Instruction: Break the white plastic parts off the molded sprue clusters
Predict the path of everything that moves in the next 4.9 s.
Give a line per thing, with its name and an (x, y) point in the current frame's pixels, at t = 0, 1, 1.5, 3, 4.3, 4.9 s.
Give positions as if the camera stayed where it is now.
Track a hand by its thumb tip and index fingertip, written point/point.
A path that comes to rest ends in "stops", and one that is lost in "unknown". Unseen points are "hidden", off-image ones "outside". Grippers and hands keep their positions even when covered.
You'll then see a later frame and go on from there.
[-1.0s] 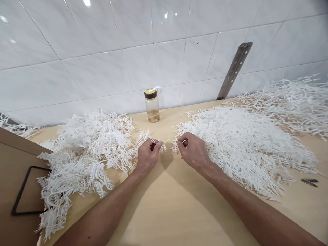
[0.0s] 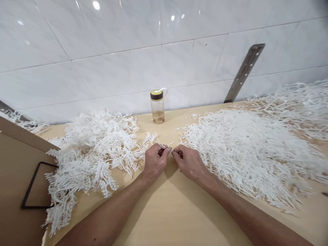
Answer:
white plastic sprue cluster: (160, 146) (158, 143) (162, 143) (165, 143) (167, 147) (167, 149)
left hand: (170, 148)/(169, 150) (166, 142)/(164, 145) (169, 143)/(167, 149) (171, 146)/(170, 148) (179, 151)/(174, 158) (175, 151)/(171, 158)
right hand: (176, 152)/(175, 157) (175, 155)/(176, 159) (185, 147)/(182, 146) (176, 149)/(178, 152) (191, 143)/(189, 145) (177, 153)/(180, 158)

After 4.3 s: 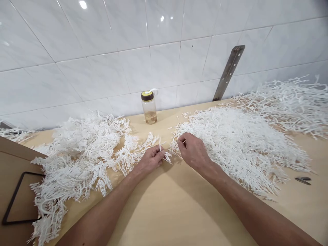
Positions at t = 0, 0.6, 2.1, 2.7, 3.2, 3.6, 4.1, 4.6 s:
left hand: (169, 150)/(165, 157) (166, 150)/(163, 157) (163, 146)/(161, 151) (166, 150)/(163, 150) (167, 150)/(164, 151) (166, 148)/(163, 154) (165, 147)/(161, 154) (165, 148)/(160, 155)
right hand: (181, 141)/(179, 144) (168, 153)/(171, 157) (167, 152)/(169, 158) (165, 153)/(170, 161) (166, 157)/(169, 161) (168, 153)/(170, 157) (166, 153)/(166, 154) (164, 152)/(167, 157)

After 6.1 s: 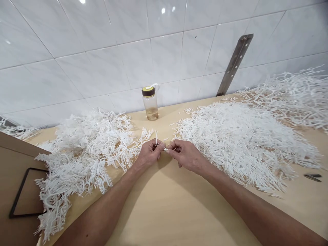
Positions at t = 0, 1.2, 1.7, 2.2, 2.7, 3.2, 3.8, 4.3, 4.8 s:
white plastic sprue cluster: (158, 143) (155, 142) (157, 143) (145, 136) (146, 138) (153, 142) (146, 149) (143, 145) (148, 144)
left hand: (167, 144)/(164, 150) (164, 141)/(161, 147) (165, 143)/(162, 149) (156, 139)/(153, 145) (156, 139)/(155, 142) (159, 145)/(164, 146) (168, 157)/(170, 155) (158, 153)/(168, 150) (149, 145)/(146, 144)
right hand: (168, 151)/(170, 154) (172, 148)/(170, 143) (169, 149)/(169, 152) (162, 160)/(161, 165) (183, 146)/(178, 149) (179, 144)/(172, 143) (172, 138)/(166, 144) (170, 145)/(167, 148) (156, 162)/(150, 165)

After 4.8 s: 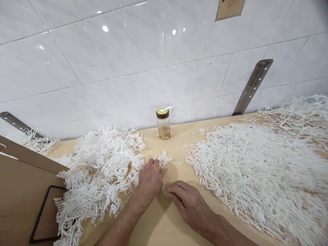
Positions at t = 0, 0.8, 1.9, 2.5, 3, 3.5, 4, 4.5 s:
white plastic sprue cluster: (162, 169) (161, 173) (169, 169) (165, 171) (165, 172) (170, 175) (168, 181) (167, 181)
left hand: (163, 169)/(159, 168) (159, 163)/(158, 165) (168, 169)/(170, 172) (166, 162)/(164, 168) (166, 166)/(164, 175) (171, 173)/(170, 177) (170, 162)/(169, 169) (173, 165)/(171, 169)
right hand: (172, 194)/(166, 197) (171, 168)/(172, 165) (177, 163)/(179, 166) (169, 175)/(169, 174) (178, 163)/(177, 163) (176, 164)/(175, 167) stops

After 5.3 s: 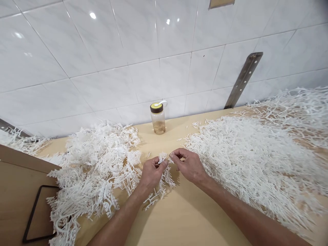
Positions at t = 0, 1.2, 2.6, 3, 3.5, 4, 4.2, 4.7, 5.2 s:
left hand: (169, 160)/(163, 169) (167, 159)/(160, 169) (168, 160)/(167, 166) (170, 161)/(166, 169) (168, 159)/(167, 161) (168, 161)/(166, 163) (168, 160)/(166, 162) (169, 161)/(166, 164) (169, 163)/(168, 167)
right hand: (172, 155)/(171, 159) (171, 163)/(173, 168) (178, 156)/(175, 153) (174, 159)/(175, 164) (185, 153)/(181, 151) (168, 162)/(171, 163) (173, 161)/(173, 165) (172, 164)/(171, 164) (169, 161)/(172, 167)

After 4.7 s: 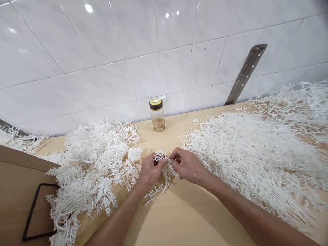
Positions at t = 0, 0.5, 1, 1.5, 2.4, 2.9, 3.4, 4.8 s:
left hand: (169, 158)/(165, 161) (169, 160)/(167, 164) (167, 161)/(164, 167) (165, 159)/(163, 165) (166, 157)/(165, 164) (167, 157)/(166, 161) (166, 159)/(163, 166) (173, 162)/(171, 172)
right hand: (171, 161)/(171, 162) (169, 158)/(172, 164) (172, 160)/(173, 165) (177, 153)/(176, 158) (169, 162)/(171, 163) (172, 158)/(172, 163) (172, 156)/(174, 160) (184, 152)/(184, 154)

